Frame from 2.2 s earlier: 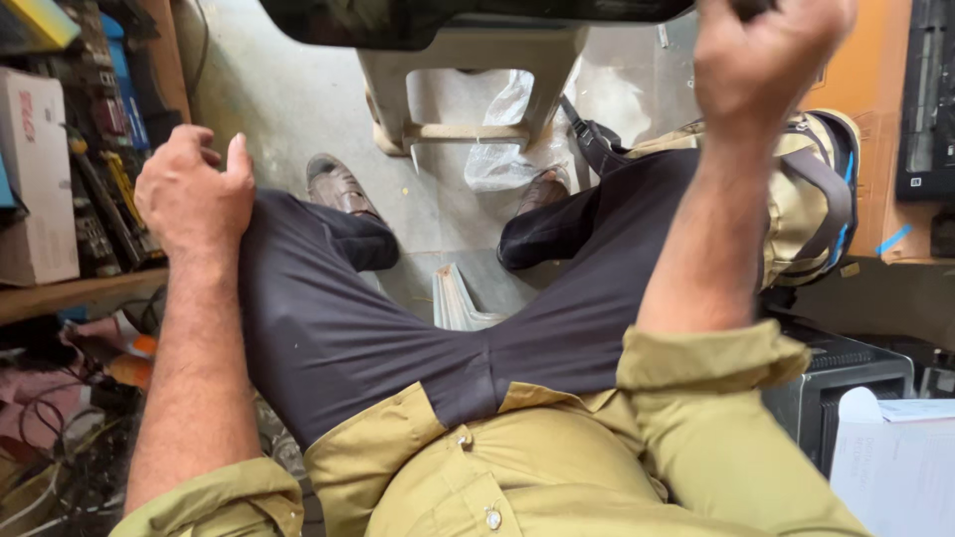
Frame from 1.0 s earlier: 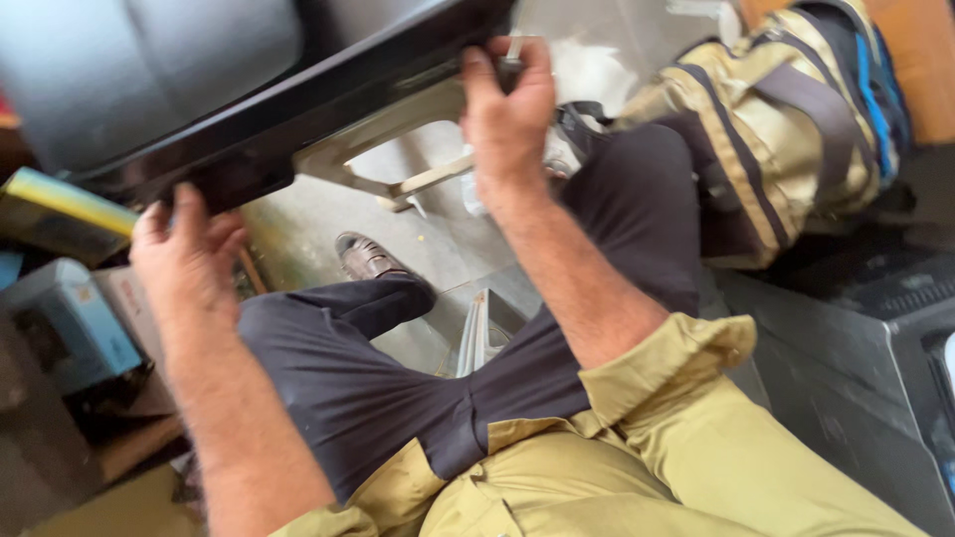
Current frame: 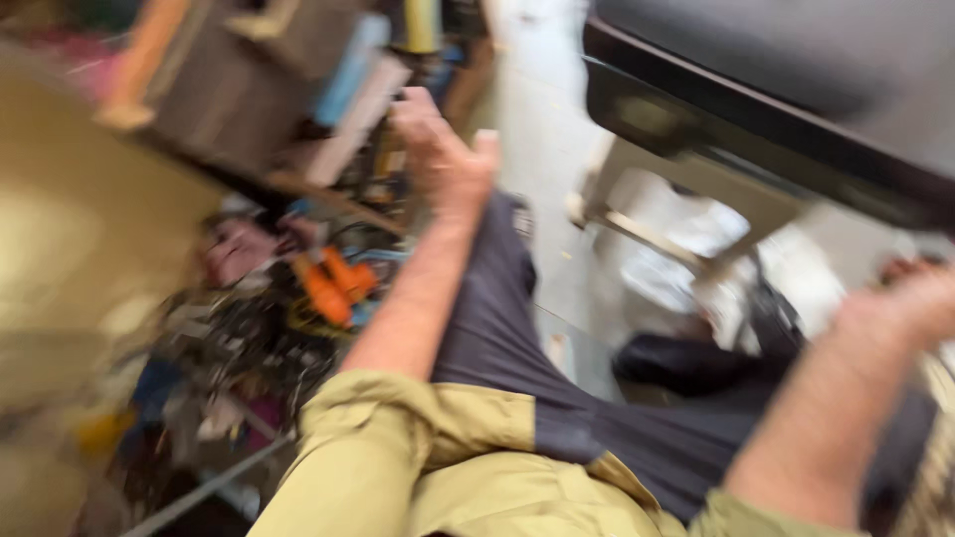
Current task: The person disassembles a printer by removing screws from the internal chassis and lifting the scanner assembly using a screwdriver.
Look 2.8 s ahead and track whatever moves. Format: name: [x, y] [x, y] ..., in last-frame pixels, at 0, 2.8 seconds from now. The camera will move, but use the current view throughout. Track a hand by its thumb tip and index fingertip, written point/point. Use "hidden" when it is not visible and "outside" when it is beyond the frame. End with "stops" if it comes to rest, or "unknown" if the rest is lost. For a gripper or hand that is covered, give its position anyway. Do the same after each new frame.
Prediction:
black HP printer: [776, 97] [720, 79]
left hand: [484, 137]/[415, 90] [737, 207]/[802, 148]

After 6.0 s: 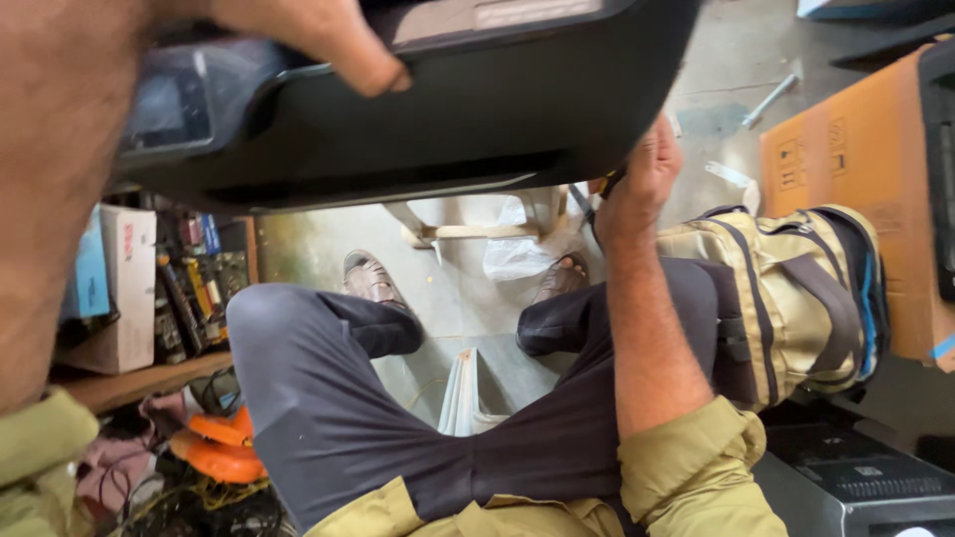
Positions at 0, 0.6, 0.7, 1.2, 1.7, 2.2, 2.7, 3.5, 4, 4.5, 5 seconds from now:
black HP printer: [403, 104] [409, 79] [410, 76] [392, 48] [391, 35] [375, 67] [381, 61] [367, 68] [366, 101] [394, 143] [394, 161]
yellow and black screwdriver: [612, 182] [620, 140] [621, 133] [628, 101] [651, 92] [635, 157] [630, 166] [647, 149] [656, 212] [623, 201] [587, 204]
left hand: [358, 103]/[331, 33] [412, 160]/[405, 46] [412, 165]/[405, 51] [405, 199]/[418, 95] [441, 165]/[439, 149] [457, 196]/[456, 143] [454, 197]/[455, 142] [428, 197]/[378, 64] [391, 189]/[275, 63] [337, 259]/[184, 252] [354, 232]/[214, 206]
right hand: [651, 120]/[618, 116] [650, 111]/[622, 101] [650, 109]/[620, 103] [633, 112]/[602, 100] [660, 104]/[607, 136] [617, 149]/[609, 125] [621, 143]/[624, 104] [633, 144]/[626, 120] [633, 212]/[654, 169] [611, 175]/[633, 146] [580, 181]/[622, 143]

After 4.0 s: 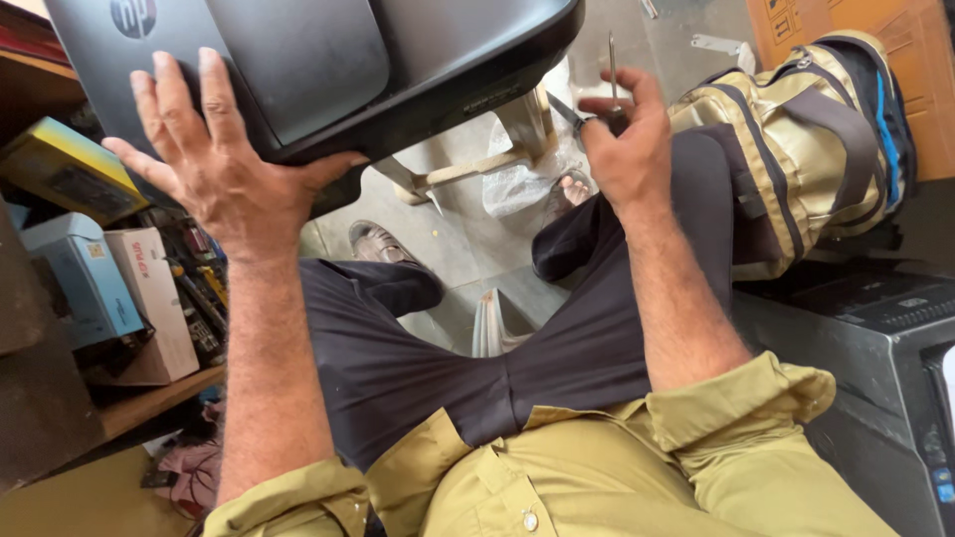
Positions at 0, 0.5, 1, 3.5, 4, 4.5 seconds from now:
black HP printer: [306, 75] [350, 115] [352, 130] [306, 125] [315, 128] [323, 126]
yellow and black screwdriver: [615, 112] [583, 112] [550, 126] hidden hidden hidden
left hand: [353, 155]/[212, 60] [329, 240]/[183, 257] [336, 209]/[197, 208] [300, 205]/[173, 196] [311, 197]/[194, 222] [275, 209]/[247, 203]
right hand: [592, 118]/[603, 70] [559, 85]/[582, 56] [535, 102]/[570, 56] unknown

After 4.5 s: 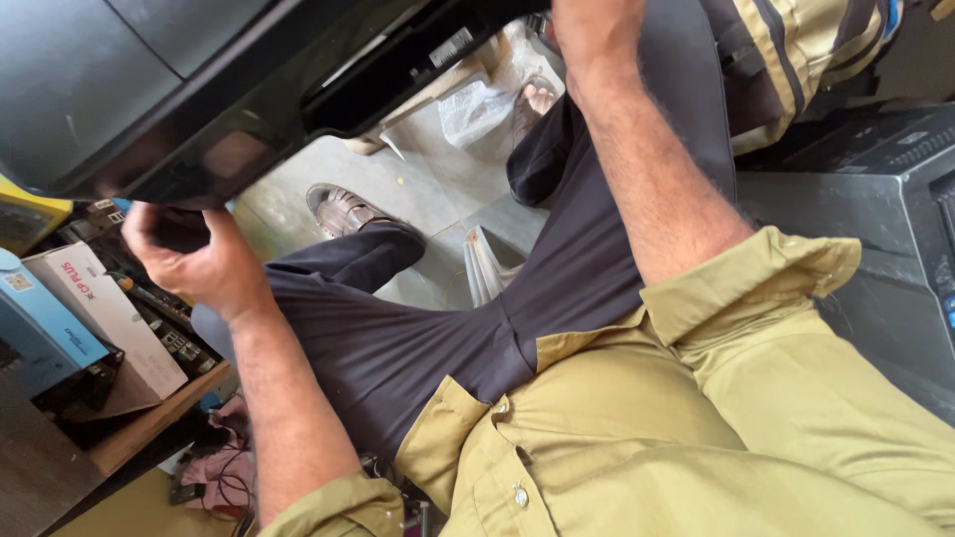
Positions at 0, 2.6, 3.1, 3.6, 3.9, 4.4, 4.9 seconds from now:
black HP printer: [224, 75] outside outside outside outside outside outside
yellow and black screwdriver: hidden outside outside outside [645, 80] [577, 109] outside
right hand: outside outside outside outside [628, 80]/[659, 49] [563, 114]/[569, 84] outside

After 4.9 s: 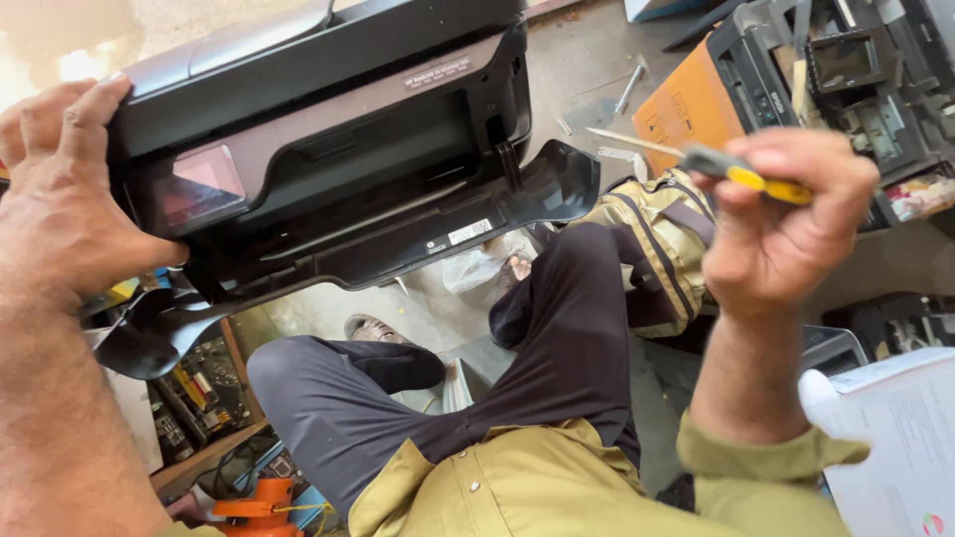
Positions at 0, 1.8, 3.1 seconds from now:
black HP printer: [321, 134] [334, 136] [346, 112]
left hand: [172, 256]/[112, 80] [169, 231]/[139, 61] [281, 145]/[230, 67]
right hand: [719, 196]/[761, 170] outside [522, 43]/[526, 43]

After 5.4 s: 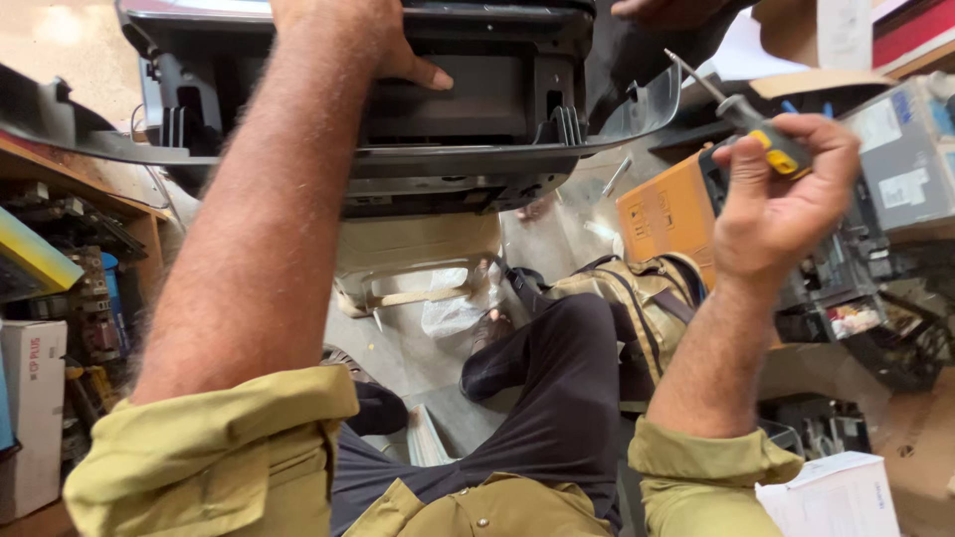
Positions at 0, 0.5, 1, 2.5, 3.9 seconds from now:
black HP printer: hidden [416, 89] [407, 71] [398, 85] [384, 90]
yellow and black screwdriver: [751, 122] outside [686, 8] outside outside
right hand: [758, 128]/[785, 123] outside [685, 31]/outside [640, 2]/outside [625, 10]/outside

